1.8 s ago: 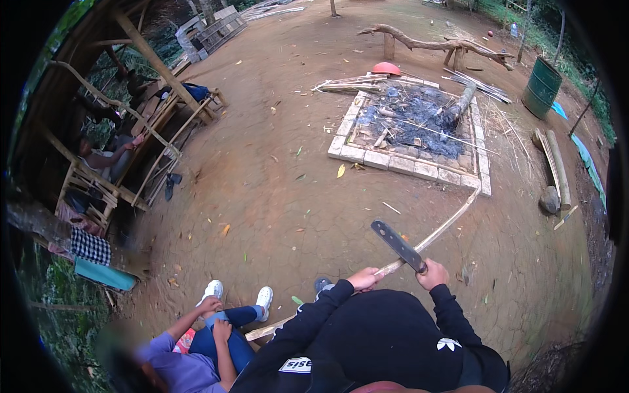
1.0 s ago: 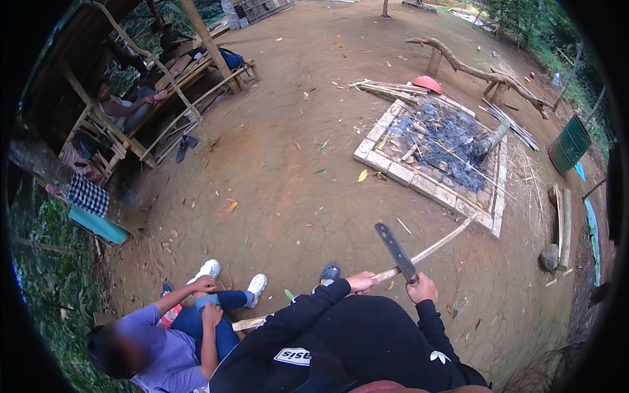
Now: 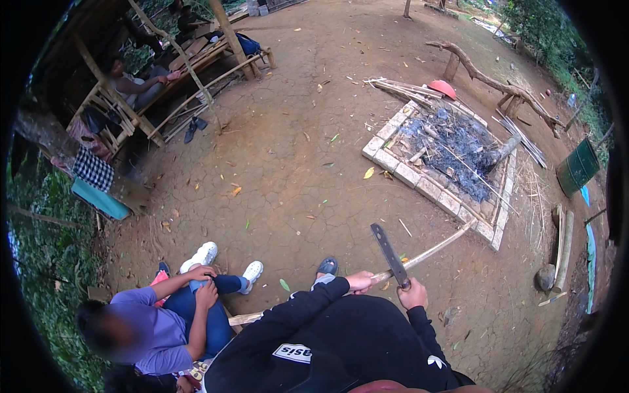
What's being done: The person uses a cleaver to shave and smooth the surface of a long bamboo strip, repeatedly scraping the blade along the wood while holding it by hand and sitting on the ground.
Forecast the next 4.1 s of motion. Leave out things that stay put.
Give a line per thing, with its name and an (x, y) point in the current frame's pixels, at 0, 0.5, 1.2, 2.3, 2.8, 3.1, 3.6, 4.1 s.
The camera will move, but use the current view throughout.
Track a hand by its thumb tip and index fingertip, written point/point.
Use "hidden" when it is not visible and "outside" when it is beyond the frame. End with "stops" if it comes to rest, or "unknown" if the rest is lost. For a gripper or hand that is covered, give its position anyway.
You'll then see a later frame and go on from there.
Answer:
cleaver with wooden handle: (394, 261) (391, 262) (389, 270) (381, 265) (380, 268) (373, 275) (366, 285) (367, 280)
long bamboo strip: (380, 277) (379, 277) (380, 280) (379, 277) (376, 280) (370, 285) (359, 293) (360, 290)
left hand: (380, 278)/(371, 286) (378, 277)/(371, 285) (382, 281)/(373, 288) (380, 278)/(372, 287) (377, 281)/(368, 290) (373, 286)/(365, 294) (366, 291)/(355, 302) (366, 289)/(354, 298)
right hand: (401, 287)/(407, 285) (402, 287)/(407, 283) (407, 288)/(410, 284) (397, 287)/(403, 284) (396, 290)/(402, 287) (390, 294)/(397, 290) (381, 302)/(388, 296) (381, 298)/(389, 291)

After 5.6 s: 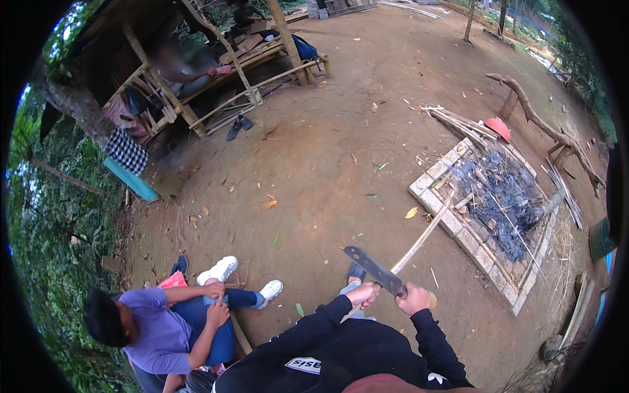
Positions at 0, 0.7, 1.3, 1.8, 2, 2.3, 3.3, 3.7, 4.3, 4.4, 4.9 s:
cleaver with wooden handle: (383, 276) (383, 170) (391, 99) (396, 65) (394, 58) (392, 44) (430, 32) (461, 36) (492, 42) (496, 43) (527, 58)
long bamboo strip: (378, 285) (383, 175) (387, 100) (392, 63) (392, 56) (391, 44) (432, 32) (463, 35) (493, 43) (499, 45) (524, 54)
left hand: (379, 284)/(376, 293) (384, 173)/(383, 182) (386, 99)/(386, 104) (395, 60)/(394, 68) (394, 54)/(393, 61) (393, 42)/(393, 48) (427, 31)/(425, 32) (455, 32)/(454, 32) (488, 39)/(486, 39) (493, 41)/(492, 41) (522, 53)/(521, 53)
right hand: (399, 295)/(405, 292) (401, 183)/(405, 179) (405, 100)/(408, 100) (404, 69)/(407, 70) (403, 62)/(406, 62) (402, 45)/(404, 44) (434, 35)/(436, 36) (460, 37)/(462, 39) (490, 42)/(491, 43) (494, 43)/(496, 44) (525, 58)/(527, 59)

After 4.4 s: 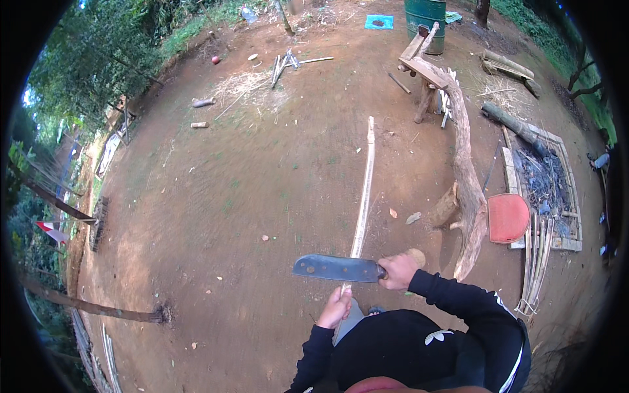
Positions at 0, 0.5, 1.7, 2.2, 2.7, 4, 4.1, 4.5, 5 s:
cleaver with wooden handle: (348, 269) (288, 125) (240, 71) (223, 58) (210, 58) (234, 77) (232, 79) (228, 79) (230, 69)
long bamboo strip: (354, 257) (280, 133) (230, 71) (217, 59) (207, 60) (232, 63) (232, 61) (228, 59) (228, 49)
left hand: (350, 289)/(351, 295) (277, 142)/(278, 147) (227, 73)/(228, 75) (216, 59)/(217, 61) (208, 59)/(208, 59) (236, 62)/(235, 63) (235, 61)/(234, 62) (232, 60)/(232, 59) (232, 52)/(229, 51)
right hand: (382, 279)/(385, 271) (310, 128)/(314, 124) (247, 67)/(250, 67) (230, 53)/(232, 53) (216, 53)/(217, 53) (234, 75)/(234, 76) (232, 77)/(232, 78) (230, 77)/(230, 78) (232, 67)/(232, 68)

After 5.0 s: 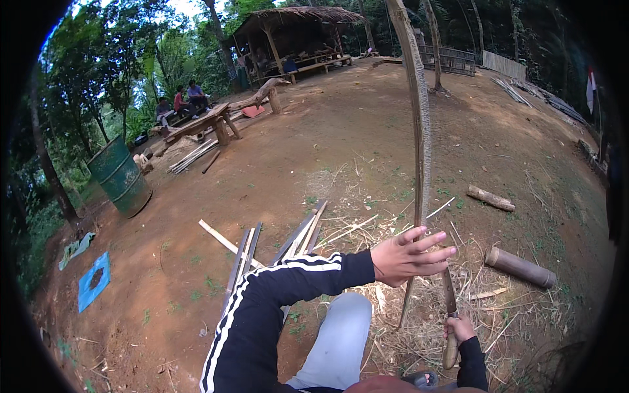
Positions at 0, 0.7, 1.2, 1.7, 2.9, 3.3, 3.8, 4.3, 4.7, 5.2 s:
cleaver with wooden handle: (451, 303) (447, 323) (411, 325) (409, 323) (403, 325) (418, 326) (383, 314) (411, 321) (410, 316) (387, 319)
long bamboo strip: (422, 196) (366, 212) (380, 320) (394, 333) (405, 314) (385, 309) (370, 294) (386, 320) stops
left hand: (421, 272)/(442, 260) (388, 246)/(393, 257) (365, 332)/(385, 310) (363, 347)/(385, 326) (381, 321)/(403, 300) (352, 313)/(374, 297) (345, 295)/(363, 282) (360, 329)/(379, 309) stops
right hand: (447, 324)/(447, 325) (428, 351)/(430, 349) (413, 354)/(416, 354) (408, 356)/(414, 353) (406, 357)/(411, 353) (410, 353)/(414, 352) (387, 350)/(395, 346) (397, 352)/(402, 350) (403, 349)/(408, 346) (397, 350)/(403, 345)

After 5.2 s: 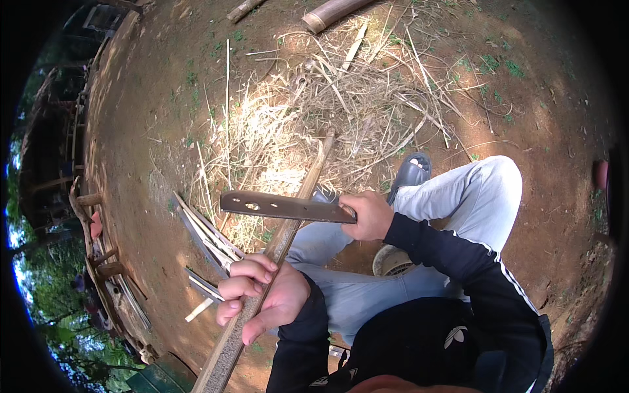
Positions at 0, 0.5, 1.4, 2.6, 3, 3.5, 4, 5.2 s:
cleaver with wooden handle: (299, 209) (326, 162) (290, 207) (329, 155) (316, 158) (333, 152) (359, 149) (355, 158)
long bamboo strip: (258, 285) (249, 286) (248, 287) (211, 281) (185, 310) (205, 326) (206, 314) (135, 217)
left hand: (246, 347)/(229, 303) (236, 342)/(223, 297) (229, 348)/(216, 303) (193, 326)/(188, 282) (194, 318)/(192, 284) (216, 329)/(210, 289) (217, 322)/(213, 280) (175, 250)/(193, 207)
right hand: (350, 213)/(350, 199) (357, 190)/(361, 181) (340, 216)/(343, 203) (349, 175)/(356, 174) (338, 183)/(342, 181) (358, 176)/(362, 171) (365, 171)/(373, 177) (365, 175)/(371, 181)

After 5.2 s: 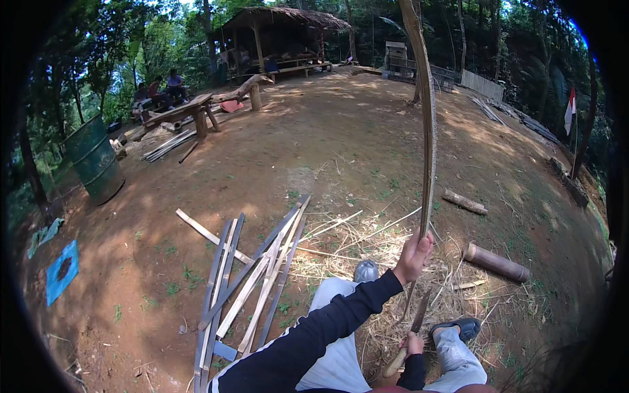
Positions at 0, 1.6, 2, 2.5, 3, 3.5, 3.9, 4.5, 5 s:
cleaver with wooden handle: (419, 319) (406, 314) (402, 312) (405, 319) (397, 318) (407, 323) (412, 322) (408, 335) (406, 326)
long bamboo strip: (426, 211) (419, 284) (418, 296) (406, 312) (407, 311) (405, 307) (406, 313) (406, 322) (403, 308)
left hand: (425, 238)/(432, 241) (416, 273)/(412, 283) (417, 299)/(414, 301) (406, 315)/(398, 317) (407, 312)/(399, 318) (397, 309)/(402, 313) (398, 319)/(405, 318) (392, 333)/(404, 328) (390, 315)/(403, 314)
right hand: (410, 332)/(408, 337) (414, 341)/(418, 338) (410, 337)/(412, 341) (408, 336)/(407, 343) (402, 343)/(406, 344) (406, 338)/(410, 343) (411, 341)/(414, 345) (417, 350)/(421, 354) (415, 346)/(418, 348)

